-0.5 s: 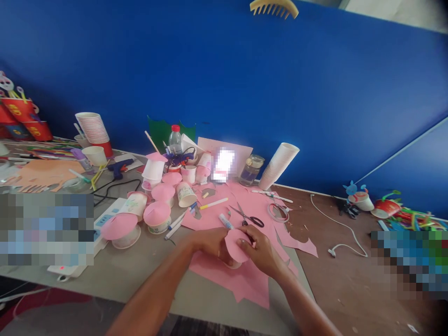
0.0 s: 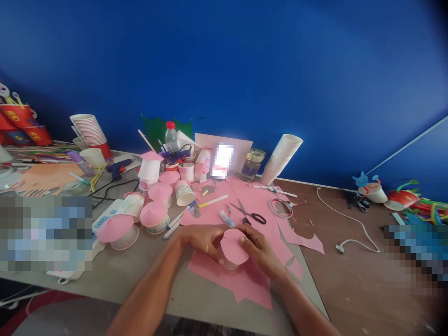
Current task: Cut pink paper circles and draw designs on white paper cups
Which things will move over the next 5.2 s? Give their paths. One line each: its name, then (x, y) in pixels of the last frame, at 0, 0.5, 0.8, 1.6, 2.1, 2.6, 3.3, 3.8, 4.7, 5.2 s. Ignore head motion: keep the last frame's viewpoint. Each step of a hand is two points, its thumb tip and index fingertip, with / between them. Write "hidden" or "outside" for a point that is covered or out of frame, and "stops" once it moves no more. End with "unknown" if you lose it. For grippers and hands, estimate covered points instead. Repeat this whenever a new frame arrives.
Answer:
white paper cup: (230, 262) (226, 253) stops
pink paper circle: (234, 245) (235, 246) (235, 246) (241, 223) (242, 216) (241, 216) (244, 228) (243, 230) (245, 239) (242, 239)
left hand: (225, 271)/(244, 239) (231, 231)/(236, 223) (234, 231)/(237, 226) (234, 217)/(230, 215) (240, 222)/(234, 221) (237, 218)/(232, 207) (237, 233)/(240, 209) (236, 235)/(239, 213) (234, 246)/(244, 228) (228, 229)/(234, 235)
right hand: (240, 235)/(233, 230) (256, 234)/(243, 223) (248, 242)/(238, 225) (248, 226)/(244, 225) (244, 226)/(244, 234) (260, 223)/(255, 207) (260, 226)/(252, 210) (254, 236)/(255, 223) (250, 235)/(240, 230) (248, 235)/(240, 225)

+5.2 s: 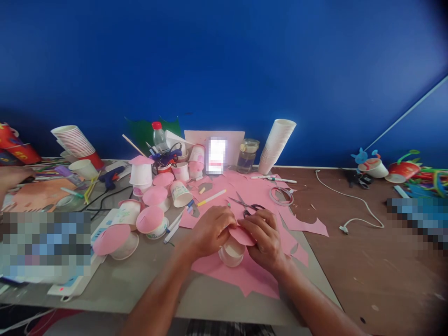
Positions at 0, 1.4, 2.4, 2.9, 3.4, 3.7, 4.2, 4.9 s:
pink paper circle: (242, 234) (254, 212) (256, 208) (240, 212) (198, 263) stops
white marker pen: hidden (221, 222) (220, 212) (212, 204) (212, 210) hidden hidden hidden
left hand: (227, 226)/(233, 232) (214, 203)/(216, 204) (214, 213)/(219, 209) (208, 204)/(208, 201) (207, 204)/(211, 200) (218, 214)/(221, 213) (208, 208)/(211, 204) (218, 215)/(220, 212)
right hand: (248, 230)/(237, 221) (261, 211)/(261, 202) (265, 208)/(264, 202) (249, 206)/(248, 199) (248, 193)/(241, 193) (249, 209)/(244, 206) (251, 212)/(250, 205) (256, 211)/(251, 207)

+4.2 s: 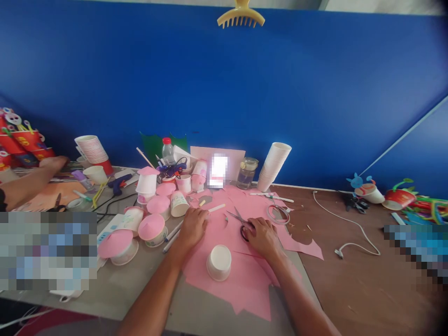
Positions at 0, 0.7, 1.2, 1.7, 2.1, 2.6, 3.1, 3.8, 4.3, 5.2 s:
black-handled scissors: (242, 223) (247, 224) (258, 215) (264, 214) (265, 216) (270, 221) stops
pink paper sheet with curved cutouts: (232, 231) (232, 231) (232, 231) (232, 231) (232, 231) (237, 222) (238, 223) (241, 224) (242, 221) (259, 204)
left hand: (207, 220)/(210, 216) (216, 227)/(218, 225) (220, 236)/(220, 235) (222, 245)/(225, 235) (220, 239)/(221, 230) (218, 230)/(224, 224) (207, 219)/(210, 214) (209, 219)/(213, 214) (212, 215)/(215, 211) (232, 239)/(236, 242)
right hand: (248, 227)/(248, 221) (252, 227)/(249, 222) (261, 217)/(259, 212) (268, 217)/(264, 214) (271, 220)/(270, 213) (254, 222)/(255, 212) (259, 220)/(262, 212) (263, 217)/(263, 210) (265, 217)/(268, 208) (286, 215)/(288, 207)

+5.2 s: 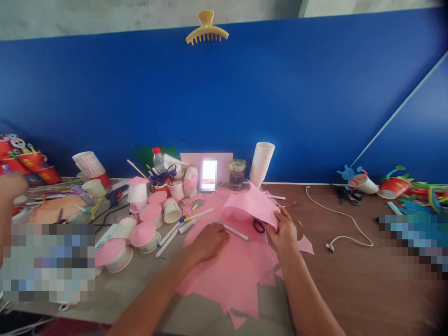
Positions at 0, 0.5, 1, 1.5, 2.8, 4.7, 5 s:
black-handled scissors: (258, 225) (258, 225) (258, 225) (258, 225) (258, 225) (260, 215) (258, 213)
pink paper sheet with curved cutouts: (251, 204) (258, 202) (232, 213) (207, 249) (218, 221) (209, 218) (206, 216)
white marker pen: (236, 232) (236, 227) (237, 220) (238, 211) stops
right hand: (274, 213)/(277, 205) (281, 209)/(284, 204) (255, 213)/(258, 198) (242, 230)/(236, 213) (261, 208)/(256, 204) (261, 218)/(262, 212) (259, 214)/(256, 210)

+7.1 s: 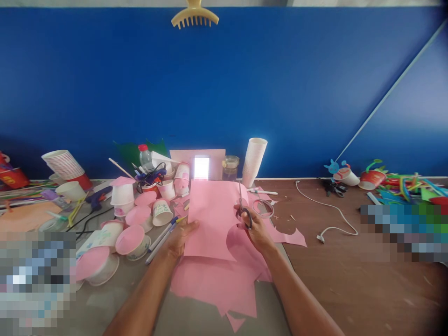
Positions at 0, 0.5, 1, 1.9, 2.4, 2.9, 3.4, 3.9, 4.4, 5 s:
black-handled scissors: (242, 211) (241, 213) (249, 211) (253, 209) (258, 212) stops
pink paper sheet with curved cutouts: (211, 219) (211, 220) (206, 215) (215, 247) (211, 258) (216, 250) (215, 243) (225, 240) (222, 244) (215, 242)
left hand: (201, 222)/(203, 217) (202, 221)/(204, 217) (196, 218)/(197, 212) (206, 237)/(212, 221) (207, 247)/(215, 230) (211, 234)/(214, 219) (211, 233)/(217, 222) (205, 229)/(209, 213) (199, 223)/(203, 216) (193, 224)/(197, 215)
right hand: (243, 211)/(235, 208) (238, 213)/(234, 211) (243, 212)/(245, 207) (253, 205)/(244, 208) (247, 216)/(242, 212) (246, 219)/(243, 220) (228, 225)/(231, 209) (246, 217)/(243, 210) (248, 221)/(247, 213) (230, 230)/(231, 220)

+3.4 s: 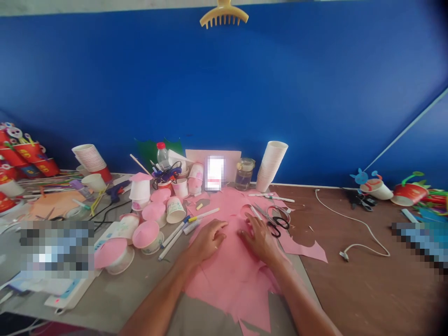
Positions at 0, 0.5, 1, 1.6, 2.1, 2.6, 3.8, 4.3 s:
pink paper sheet with curved cutouts: (230, 247) (240, 245) (235, 249) (229, 246) stops
left hand: (224, 236)/(230, 224) (217, 230)/(222, 215) (211, 224)/(216, 217) (205, 224)/(209, 216) (205, 224)/(208, 222) (204, 223)/(207, 219) (271, 145)/(278, 146) (279, 131)/(281, 134)
right hand: (242, 229)/(244, 213) (260, 222)/(257, 214) (262, 227)/(261, 218) (243, 234)/(244, 224) (235, 241)/(237, 228) stops

